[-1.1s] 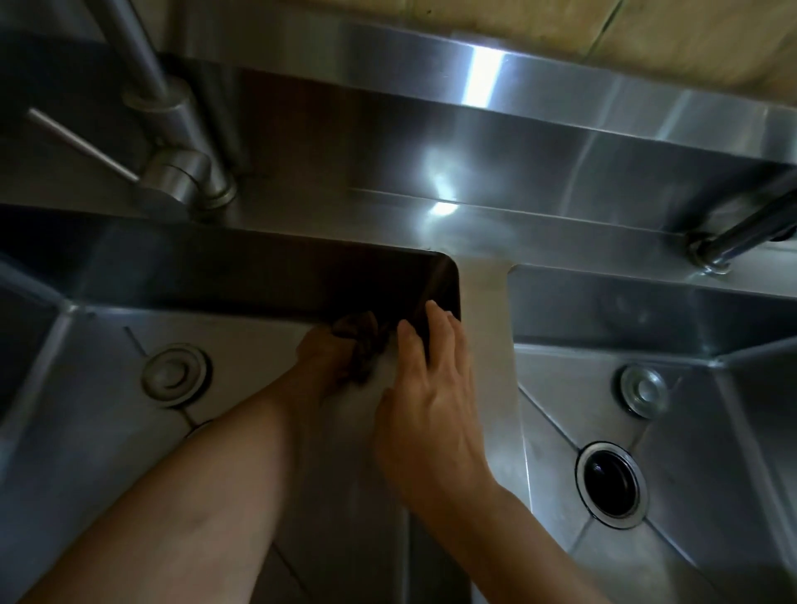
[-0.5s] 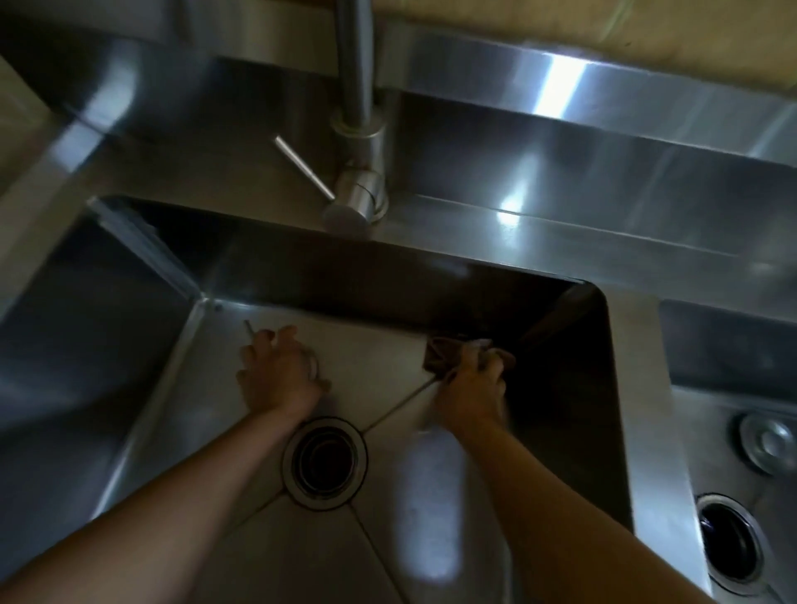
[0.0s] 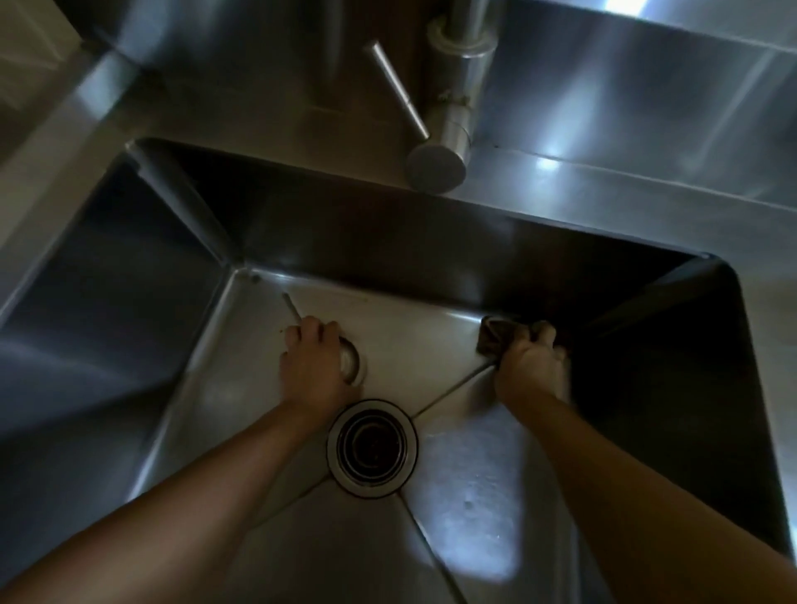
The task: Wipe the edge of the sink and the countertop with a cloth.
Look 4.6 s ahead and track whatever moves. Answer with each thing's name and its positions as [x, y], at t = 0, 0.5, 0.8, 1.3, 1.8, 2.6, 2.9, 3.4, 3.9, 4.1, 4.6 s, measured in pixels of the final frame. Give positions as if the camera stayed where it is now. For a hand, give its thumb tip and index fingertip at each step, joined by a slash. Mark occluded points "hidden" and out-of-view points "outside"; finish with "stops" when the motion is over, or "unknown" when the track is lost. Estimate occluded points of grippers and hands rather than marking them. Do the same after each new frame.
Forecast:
brown cloth: [508, 339] [500, 342] [396, 335] [320, 331] [311, 337] [346, 424] [472, 389] [421, 452] [347, 470] [374, 461] [431, 495]
round metal drain stopper: [336, 362] [353, 441] [297, 410] [244, 396] [222, 377] [281, 359] [338, 344] [333, 355] stops
left hand: [362, 389]/[337, 329] [362, 463]/[379, 379] [340, 444]/[323, 369] [294, 425]/[267, 359] [272, 401]/[238, 340] [299, 384]/[277, 326] [355, 371]/[335, 317] [317, 387]/[310, 335] [264, 447]/[254, 395] [241, 452]/[249, 400] [240, 490]/[249, 419]
right hand: [518, 355]/[528, 326] [502, 357]/[512, 322] [406, 324]/[404, 307] [319, 350]/[311, 317] [316, 337]/[308, 315] [345, 426]/[337, 411] [464, 395]/[475, 368] [420, 455]/[425, 429] [345, 470]/[364, 445] [375, 457]/[384, 430] [441, 454]/[430, 455]

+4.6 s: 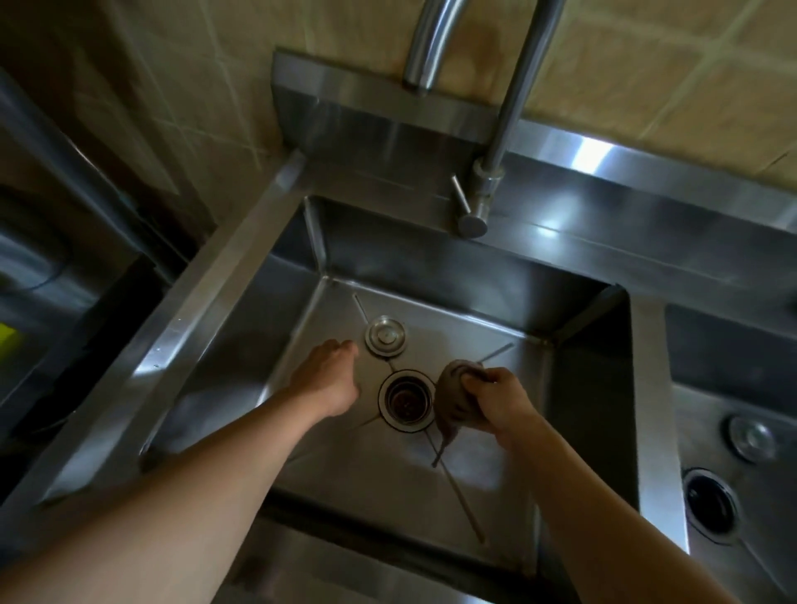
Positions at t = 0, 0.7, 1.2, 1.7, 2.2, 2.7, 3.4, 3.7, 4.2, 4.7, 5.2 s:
brown cloth: [457, 399] [547, 397] [581, 412] [651, 520] outside outside outside outside outside outside outside
left hand: [355, 383]/[357, 350] [409, 403]/[388, 349] [430, 399]/[415, 338] [468, 448]/[461, 381] [604, 521]/[592, 449] outside outside unknown
right hand: [464, 375]/[457, 378] [552, 355]/[563, 368] [602, 380]/[596, 373] [690, 489]/[683, 479] outside unknown

